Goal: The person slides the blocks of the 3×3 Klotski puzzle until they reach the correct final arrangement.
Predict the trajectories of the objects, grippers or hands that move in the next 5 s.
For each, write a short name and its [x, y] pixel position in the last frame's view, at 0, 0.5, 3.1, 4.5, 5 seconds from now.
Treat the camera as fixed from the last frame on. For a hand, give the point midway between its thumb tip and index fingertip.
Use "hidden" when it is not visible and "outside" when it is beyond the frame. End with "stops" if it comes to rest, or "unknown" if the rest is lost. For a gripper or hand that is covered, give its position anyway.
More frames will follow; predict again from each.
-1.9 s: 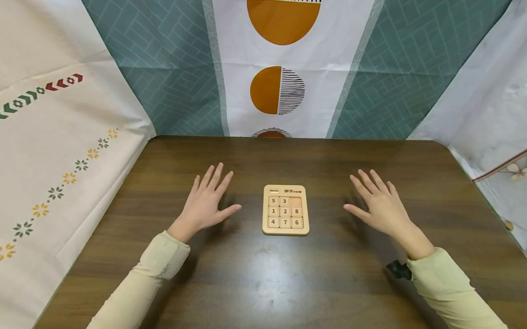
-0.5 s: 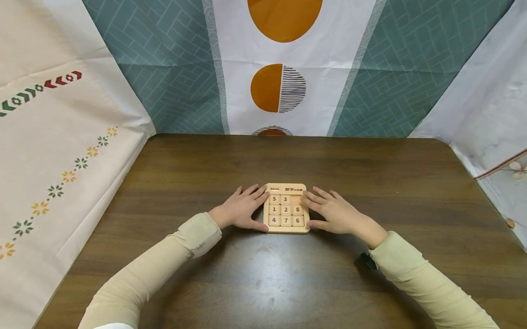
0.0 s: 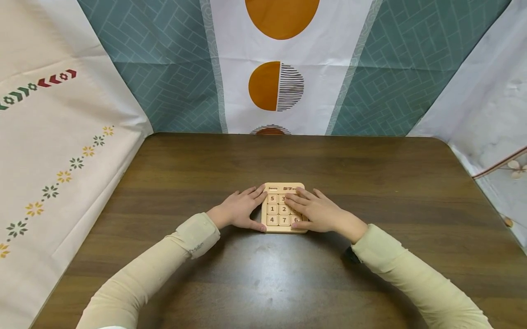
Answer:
wooden number 3 tile: [284, 198] hidden [295, 198] stops
wooden number 5 tile: [273, 198] [273, 198] [273, 198] hidden [285, 198]

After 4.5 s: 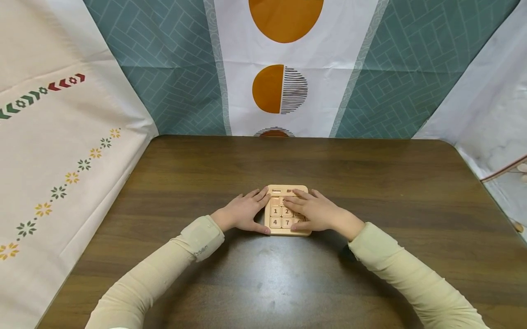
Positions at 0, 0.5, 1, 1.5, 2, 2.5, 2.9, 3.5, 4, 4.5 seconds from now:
wooden number 1 tile: [276, 211] [276, 211] [275, 211] [275, 207] [275, 201] stops
wooden number 4 tile: [275, 222] [275, 222] [275, 222] [275, 222] [275, 222] [275, 222] [275, 222] [275, 222] [275, 212] [276, 210]

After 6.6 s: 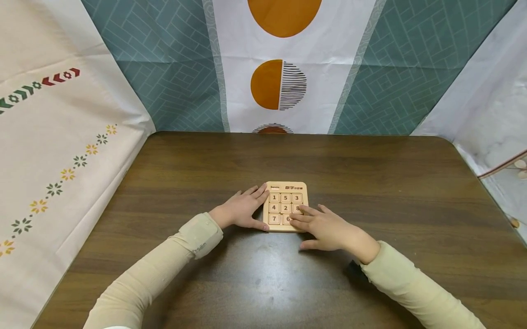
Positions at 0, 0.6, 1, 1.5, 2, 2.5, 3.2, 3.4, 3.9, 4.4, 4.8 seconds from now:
wooden number 5 tile: [286, 197] [286, 197] [286, 197] [286, 197] [286, 197] [286, 197] [286, 197] [286, 197] [286, 196] [292, 196] [298, 196]

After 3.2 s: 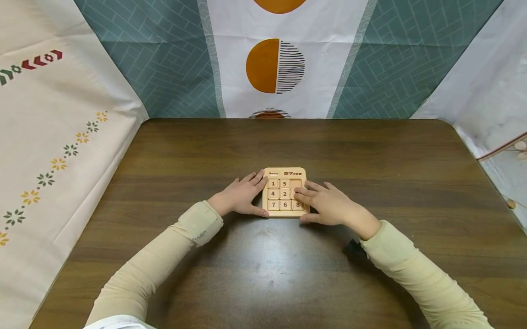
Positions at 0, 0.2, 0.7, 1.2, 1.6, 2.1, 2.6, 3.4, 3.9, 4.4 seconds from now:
wooden number 3 tile: [296, 194] [296, 194] [296, 194] [296, 194] [296, 194] hidden hidden [295, 194] [285, 193] [285, 194]
wooden number 5 tile: [284, 184] [284, 184] [284, 184] [290, 184] [296, 184] stops
right hand: [295, 206] [293, 196] [282, 196] unknown

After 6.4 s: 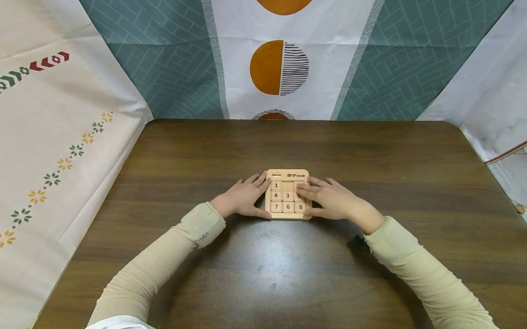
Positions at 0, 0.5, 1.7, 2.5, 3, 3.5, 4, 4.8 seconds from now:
wooden number 5 tile: [299, 196] hidden [293, 197] [287, 197] [297, 197] stops
right hand: [297, 203] [290, 204] [294, 212] [286, 212] [296, 213] [292, 221] [289, 211] [292, 222]

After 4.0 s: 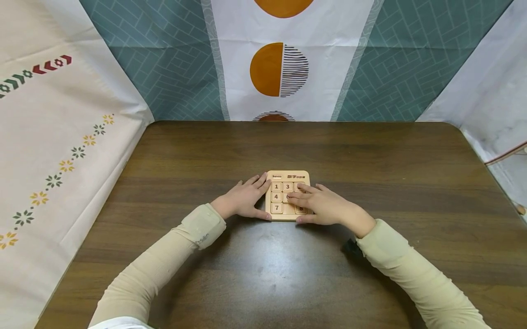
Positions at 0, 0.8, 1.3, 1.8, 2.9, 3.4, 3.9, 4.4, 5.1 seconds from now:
wooden number 4 tile: [276, 196] [276, 196] [276, 196] [277, 200] [276, 209] stops
wooden number 6 tile: [288, 198] [288, 197] hidden hidden [286, 197] [276, 198] [276, 198] [276, 198] hidden
wooden number 7 tile: [277, 208] [287, 208] stops
right hand: [289, 211] [292, 222] [284, 212] [278, 215] [286, 212] [278, 213] [280, 213] [277, 212] [279, 206]

